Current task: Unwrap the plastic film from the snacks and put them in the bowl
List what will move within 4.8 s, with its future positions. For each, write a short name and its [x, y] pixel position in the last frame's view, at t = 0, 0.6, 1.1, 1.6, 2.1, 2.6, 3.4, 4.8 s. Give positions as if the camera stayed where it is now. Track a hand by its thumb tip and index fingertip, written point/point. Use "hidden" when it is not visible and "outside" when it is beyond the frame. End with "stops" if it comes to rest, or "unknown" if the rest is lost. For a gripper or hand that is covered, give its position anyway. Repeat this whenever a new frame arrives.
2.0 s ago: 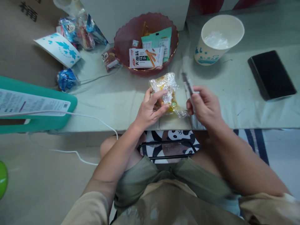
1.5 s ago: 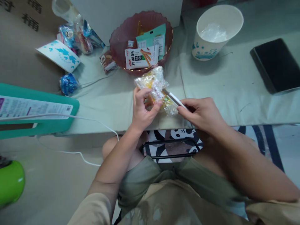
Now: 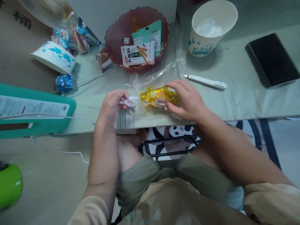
yellow snack packets: [159, 97] [156, 104] [159, 109] [128, 35] [136, 26] stops
clear plastic film: [142, 94] [141, 104] [139, 101] [149, 107] [148, 104] [149, 98] [147, 104] [153, 98]
left hand: [128, 92]/[129, 99] [129, 93]/[128, 97] [115, 87]/[117, 95] [119, 90]/[120, 98] [126, 99]/[125, 95] [119, 96]/[119, 92] [115, 85]/[112, 86] [131, 98]/[130, 103]
right hand: [170, 103]/[164, 89] [160, 117]/[157, 108] [156, 125]/[156, 115] [127, 52]/[128, 28] [159, 119]/[151, 114] [168, 126]/[164, 122] [167, 118]/[174, 119] [182, 95]/[186, 101]

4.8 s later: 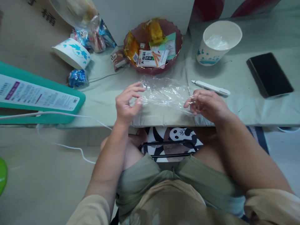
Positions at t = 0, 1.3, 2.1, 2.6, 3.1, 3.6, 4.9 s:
clear plastic film: [165, 96] [158, 109] [162, 90] [168, 95] [165, 106] [165, 103] [188, 97]
left hand: [143, 95]/[141, 99] [132, 99]/[127, 91] [135, 88]/[141, 91] [152, 97]/[151, 100] [153, 98]/[148, 101] [161, 101]/[158, 92] [191, 98]/[186, 88]
right hand: [194, 94]/[195, 101] [182, 107]/[189, 88] [163, 96]/[171, 95] [173, 99]/[173, 102] [182, 99]/[179, 101] [169, 99]/[172, 95] [200, 93]/[194, 93]

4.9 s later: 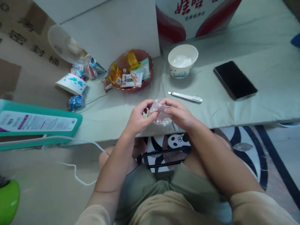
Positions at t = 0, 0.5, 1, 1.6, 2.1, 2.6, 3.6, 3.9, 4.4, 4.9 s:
white utility knife: [186, 97] [186, 97] [186, 97] [186, 97] [186, 97] [186, 97] [186, 97] [186, 97] [187, 97] [184, 103]
clear plastic film: [159, 111] [172, 85] [183, 61] stops
red sausage snack pack: [107, 83] [107, 83] [107, 83] [107, 83] [107, 83] [107, 83] [110, 85] [92, 88] [139, 108] [138, 112]
clear plastic film: [107, 83] [107, 83] [107, 83] [107, 83] [107, 83] [107, 83] [110, 85] [91, 88] [139, 108] [139, 113]
left hand: [159, 113]/[157, 104] [179, 61]/[185, 57] [163, 78]/[160, 90] [144, 118]/[145, 122] [144, 118]/[145, 122] [145, 118]/[145, 121] [113, 93]/[110, 80] [95, 89]/[97, 89] [139, 119]/[141, 106] [137, 109]/[135, 102]
right hand: [162, 109]/[160, 109] [182, 78]/[179, 84] [175, 96]/[174, 102] [150, 211]/[152, 208] [157, 209]/[155, 205] [148, 189]/[157, 193] [133, 154]/[132, 156] [141, 152]/[138, 154] [185, 104]/[186, 97] [176, 111]/[178, 116]

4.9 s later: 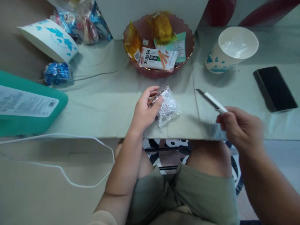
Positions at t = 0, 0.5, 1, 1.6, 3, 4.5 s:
white utility knife: [215, 103] [184, 116] [220, 106] stops
red sausage snack pack: [164, 105] [162, 105] [162, 103] [163, 113] [154, 56] [154, 56]
clear plastic film: [167, 107] [162, 108] [162, 105] [167, 118] [168, 102] [155, 121]
left hand: [165, 101]/[160, 91] [161, 110]/[164, 93] [166, 112]/[163, 96] [155, 109]/[152, 101] [137, 93]/[140, 92] [133, 83]/[131, 94]
right hand: [220, 113]/[215, 118] [188, 127]/[189, 138] [222, 116]/[222, 112] [173, 118]/[173, 100] [207, 107]/[203, 98] [167, 137]/[161, 129]

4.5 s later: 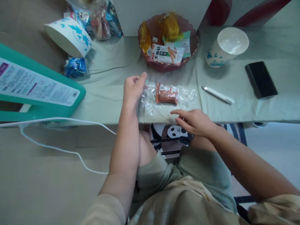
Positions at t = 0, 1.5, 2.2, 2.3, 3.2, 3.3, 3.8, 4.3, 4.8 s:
clear plastic film: [169, 102] [166, 101] [180, 106] [181, 108] [172, 108] [170, 109] [171, 113] [172, 119] [178, 97]
left hand: [145, 74]/[144, 84] [140, 82]/[143, 91] [170, 122]/[176, 105] [163, 113]/[166, 107] [147, 96]/[138, 100] [143, 96]/[137, 100] [152, 97]/[149, 93] [168, 105]/[168, 96] [177, 104]/[173, 98]
right hand: [175, 119]/[169, 113] [181, 126]/[179, 108] [205, 124]/[204, 124] [205, 125]/[205, 120] [205, 109]/[202, 114] [202, 109]/[199, 111] [196, 130]/[209, 114] [173, 115]/[174, 93] [182, 101]/[179, 96]

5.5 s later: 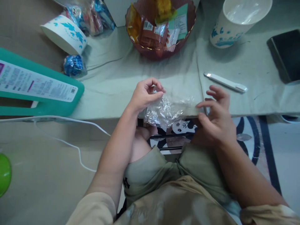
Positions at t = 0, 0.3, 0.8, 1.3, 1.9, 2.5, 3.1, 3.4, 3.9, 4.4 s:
clear plastic film: [169, 110] [170, 107] [174, 89] [183, 81] [214, 47] [243, 16] [241, 6] [241, 6] hidden hidden
left hand: [166, 93]/[159, 91] [169, 99]/[166, 91] [159, 85]/[159, 79] [167, 77]/[163, 71] unknown
right hand: [195, 113]/[191, 106] [181, 98]/[184, 92] [188, 89]/[186, 79] [186, 84]/[189, 79] [224, 46]/[212, 51] [224, 39]/[213, 50] [201, 63]/[202, 76] [175, 78]/[178, 86] [74, 14]/[73, 9] [76, 25]/[76, 12]

